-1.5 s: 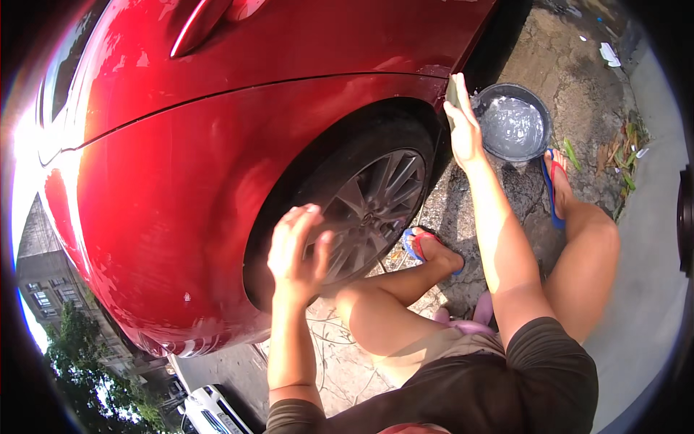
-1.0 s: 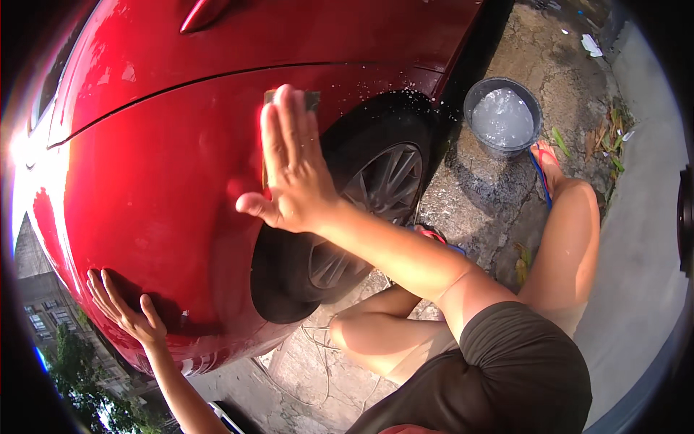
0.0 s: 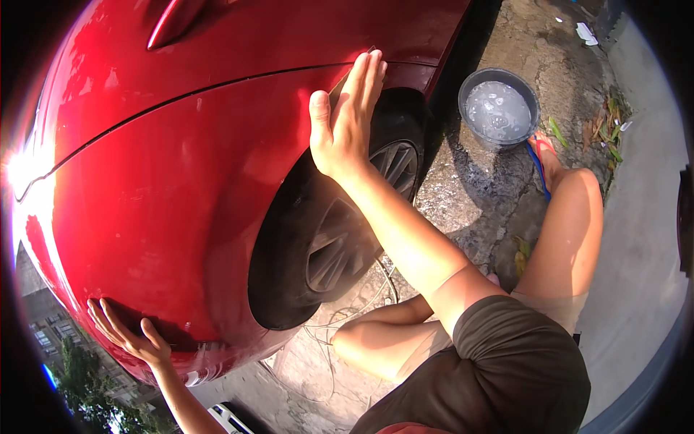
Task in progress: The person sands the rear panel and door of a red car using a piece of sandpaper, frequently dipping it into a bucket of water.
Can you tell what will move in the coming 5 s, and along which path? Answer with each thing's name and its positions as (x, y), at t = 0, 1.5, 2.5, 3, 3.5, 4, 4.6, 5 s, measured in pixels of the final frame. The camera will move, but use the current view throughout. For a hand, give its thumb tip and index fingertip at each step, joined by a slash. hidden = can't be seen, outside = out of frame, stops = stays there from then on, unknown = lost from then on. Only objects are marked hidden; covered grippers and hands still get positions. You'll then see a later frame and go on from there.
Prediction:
folded dark sandpaper: (338, 95) (267, 160) (236, 274) (255, 206) (292, 134) (256, 273) (190, 247) (169, 309)
left hand: (142, 318)/(99, 299) (144, 325)/(102, 307) (177, 332)/(142, 337) (181, 344)/(152, 353) (179, 347)/(150, 353) (179, 347)/(150, 352) (182, 345)/(153, 351) (183, 338)/(155, 347)
right hand: (301, 109)/(364, 59) (273, 189)/(317, 92) (259, 299)/(223, 255) (268, 246)/(264, 174) (265, 193)/(304, 98) (271, 294)/(247, 255) (201, 265)/(174, 169) (202, 320)/(142, 272)

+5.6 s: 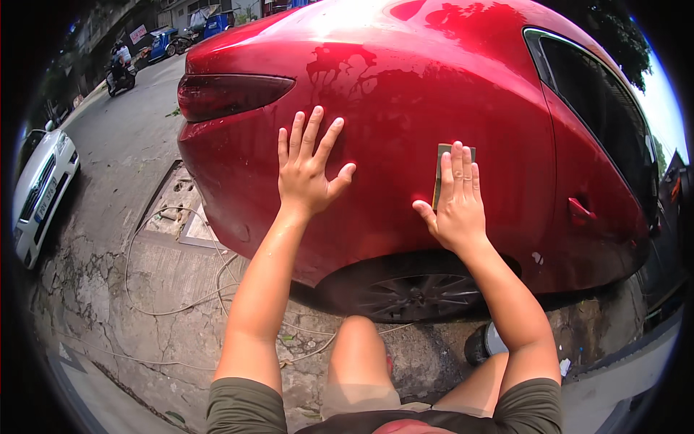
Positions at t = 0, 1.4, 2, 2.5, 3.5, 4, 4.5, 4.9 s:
folded dark sandpaper: (451, 174) (486, 190) (519, 156) (533, 239) (491, 349) (491, 343) (547, 182) (545, 246)
left hand: (354, 165)/(342, 121) (348, 165)/(339, 121) (338, 164)/(322, 118) (437, 190)/(434, 132) (444, 212)/(436, 156) (439, 205)/(429, 153) (482, 194)/(494, 155) (377, 72)/(353, 35)
right hand: (415, 199)/(451, 149) (449, 200)/(478, 138) (482, 179)/(520, 131) (505, 257)/(533, 229) (496, 347)/(493, 345) (496, 342)/(492, 339) (555, 196)/(548, 186) (551, 247)/(548, 236)

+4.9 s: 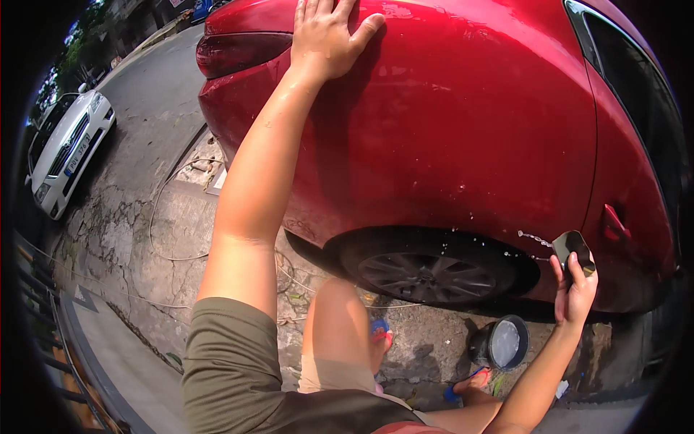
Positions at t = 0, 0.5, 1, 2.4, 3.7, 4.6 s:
folded dark sandpaper: (574, 255) (492, 349) (516, 343) (492, 30) (274, 6) (373, 3)
left hand: (390, 22)/outside (370, 148)/(328, 87) (394, 175)/(358, 120) (316, 63)/(286, 25) (269, 54)/(241, 32) (274, 36)/(250, 23)
right hand: (579, 258)/(579, 244) (494, 347)/(492, 346) (516, 342)/(516, 337) (485, 46)/(486, 16) (287, 16)/outside (358, 40)/outside

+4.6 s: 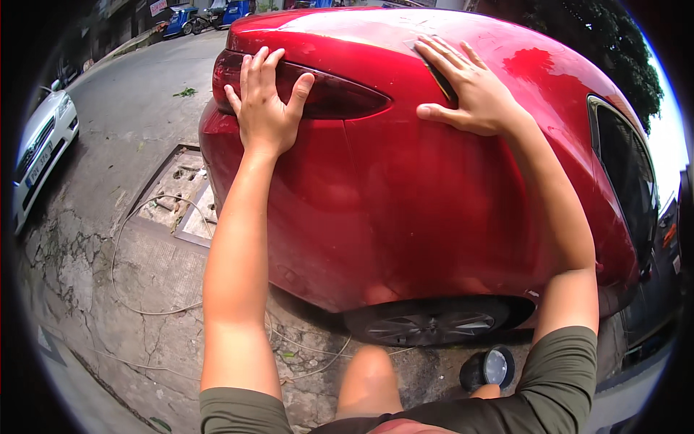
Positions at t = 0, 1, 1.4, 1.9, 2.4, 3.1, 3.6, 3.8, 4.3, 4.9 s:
folded dark sandpaper: (438, 76) (313, 59) (295, 56) (382, 64) (352, 56) (314, 49) (425, 64) (395, 51) (314, 46) (403, 92)
left hand: (312, 80)/(277, 54) (286, 76)/(274, 53) (287, 77)/(273, 52) (289, 72)/(275, 49) (286, 77)/(271, 53) (288, 79)/(272, 55) (279, 77)/(264, 55) (282, 78)/(266, 56) (276, 83)/(262, 60) (348, 98)/(343, 47)
right hand: (416, 113)/(418, 43) (334, 93)/(314, 49) (320, 95)/(296, 49) (381, 126)/(352, 64) (321, 99)/(297, 51) (338, 98)/(316, 46) (411, 130)/(398, 61) (389, 124)/(375, 56) (326, 104)/(308, 49) (388, 162)/(379, 90)

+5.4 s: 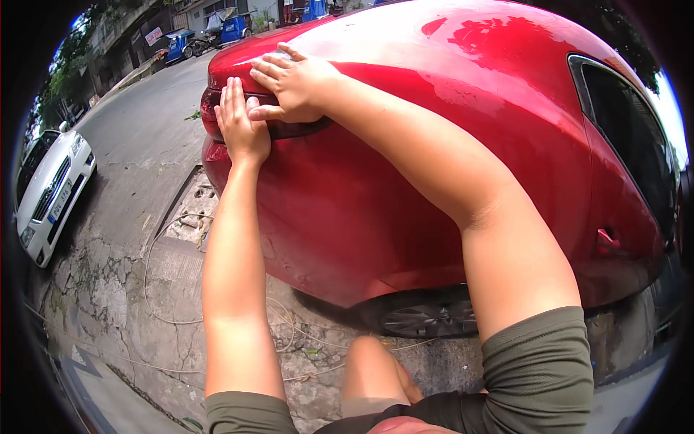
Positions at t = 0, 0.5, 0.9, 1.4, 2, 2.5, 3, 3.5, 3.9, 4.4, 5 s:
folded dark sandpaper: (278, 59) (269, 60) (506, 130) (395, 96) (371, 149) (375, 149) (351, 126) (373, 124) (333, 127) (372, 117) (503, 165)
left hand: (252, 98)/(236, 79) (250, 98)/(233, 80) (247, 95)/(227, 79) (236, 97)/(214, 84) (245, 92)/(221, 79) (255, 86)/(231, 75) (247, 90)/(223, 78) (251, 85)/(226, 75) (247, 90)/(224, 80) (248, 87)/(225, 77) (365, 136)/(325, 85)
right hand: (261, 120)/(263, 66) (249, 123)/(256, 64) (465, 188)/(474, 113) (379, 182)/(361, 106) (366, 203)/(355, 125) (366, 227)/(349, 155) (358, 205)/(334, 135) (366, 198)/(350, 128) (346, 207)/(311, 154) (367, 203)/(339, 142) (504, 187)/(498, 169)

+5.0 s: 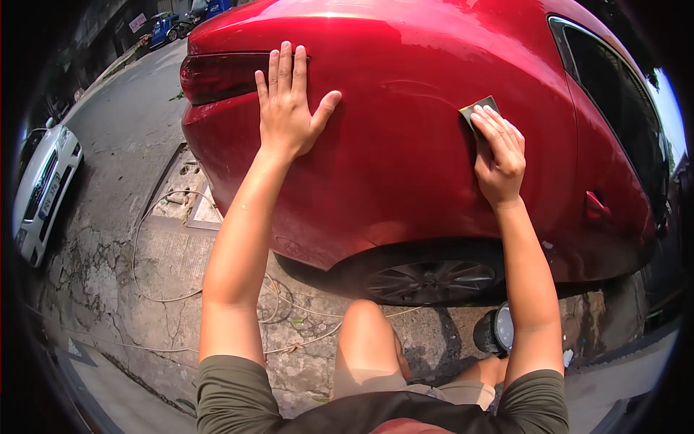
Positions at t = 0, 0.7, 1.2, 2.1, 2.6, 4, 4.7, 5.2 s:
folded dark sandpaper: (479, 117) (504, 319) (497, 315) hidden hidden (456, 184) (344, 110) (347, 138)
black plastic bucket: (496, 330) (496, 330) (496, 330) (490, 333) (445, 343) (431, 348) stops
left hand: (337, 92)/(297, 47) (345, 136)/(298, 95) (398, 206)/(364, 160) (340, 180)/(306, 143) (407, 208)/(376, 164) (403, 132)/(374, 87) (364, 261)/(328, 257) (400, 326)/(383, 320)
right hand: (481, 139)/(474, 120) (503, 318)/(504, 313) (501, 316)/(502, 311) (466, 332)/(466, 327) (419, 347)/(424, 345) (462, 189)/(451, 164) (339, 176)/(337, 111) (334, 187)/(333, 128)

